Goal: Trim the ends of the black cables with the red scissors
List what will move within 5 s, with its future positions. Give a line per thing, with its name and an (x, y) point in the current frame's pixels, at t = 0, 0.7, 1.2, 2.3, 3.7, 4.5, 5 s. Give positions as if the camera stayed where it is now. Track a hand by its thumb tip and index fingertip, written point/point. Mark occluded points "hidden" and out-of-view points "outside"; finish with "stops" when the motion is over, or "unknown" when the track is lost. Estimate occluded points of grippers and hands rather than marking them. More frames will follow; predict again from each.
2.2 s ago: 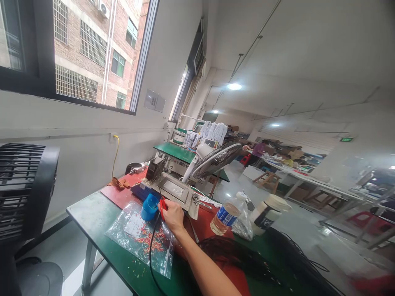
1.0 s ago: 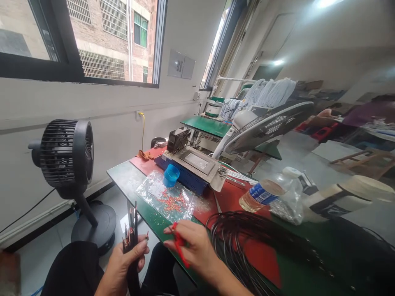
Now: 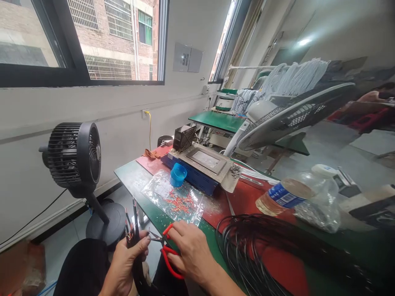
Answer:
red-handled scissors: (167, 247) (168, 247) (180, 238) (180, 238) (186, 228) (183, 229) (184, 230)
bundle of black cables: (133, 241) (135, 239) (151, 243) (147, 220) (158, 230) stops
left hand: (149, 235)/(147, 232) (149, 234)/(148, 230) (167, 243)/(164, 252) (163, 217)/(162, 221) (171, 230)/(170, 232) (168, 233)/(169, 236) (169, 231)/(168, 231)
right hand: (168, 248)/(172, 243) (167, 240)/(174, 248) (168, 243)/(168, 245) (171, 241)/(191, 244) (176, 224)/(180, 241) (173, 225)/(178, 243) (174, 226)/(177, 242)

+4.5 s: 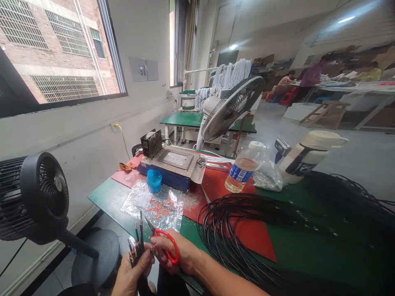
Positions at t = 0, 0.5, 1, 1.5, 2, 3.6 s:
left hand: (149, 249)/(152, 251) (148, 246)/(150, 246) (145, 244)/(148, 250) (152, 252)/(152, 274) (150, 249)/(151, 261) (147, 249)/(149, 250)
right hand: (151, 239)/(159, 255) (150, 239)/(158, 255) (150, 241)/(155, 257) (152, 245)/(155, 252) (152, 242)/(155, 248) (152, 238)/(153, 242)

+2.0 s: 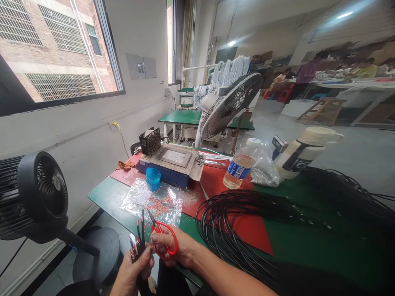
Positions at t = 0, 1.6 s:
left hand: (150, 246)/(151, 257) (147, 246)/(148, 246)

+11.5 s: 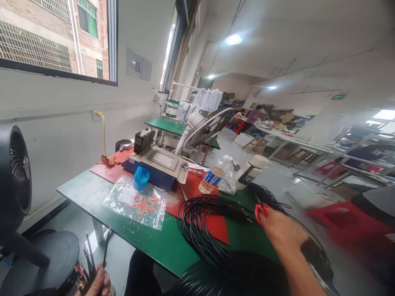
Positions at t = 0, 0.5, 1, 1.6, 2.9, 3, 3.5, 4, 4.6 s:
red-handled scissors: (259, 210) (144, 239) (149, 235) (152, 230) (146, 239) (147, 236) (155, 222) (153, 228) (152, 230)
bundle of black cables: hidden hidden hidden (115, 260) (113, 237) (115, 233) (119, 234) (123, 240) (124, 240)
right hand: (256, 210)/(257, 216) (129, 253)/(128, 251) (137, 249)/(139, 248) (141, 233)/(136, 242) (136, 243)/(154, 240) (137, 241)/(155, 239) (146, 218)/(147, 234) (146, 228)/(146, 241) (142, 228)/(144, 244)

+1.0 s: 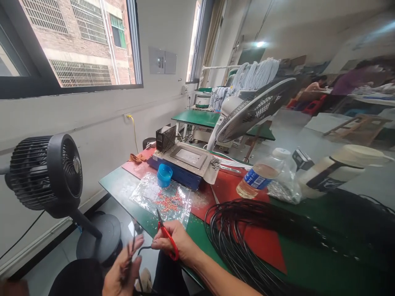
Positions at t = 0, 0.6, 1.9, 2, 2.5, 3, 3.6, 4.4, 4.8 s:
red-handled scissors: (167, 235) (168, 230) (165, 238) (165, 235) (173, 222) (171, 228) stops
bundle of black cables: hidden (135, 251) (133, 230) (135, 226) (139, 227) (142, 234) stops
right hand: (152, 246)/(157, 245) (157, 231)/(153, 238) (154, 240)/(173, 241) (156, 238)/(174, 239) (163, 217)/(166, 233) (161, 227)/(163, 240) (159, 226)/(161, 242) (157, 228)/(163, 242) (159, 228)/(166, 244)

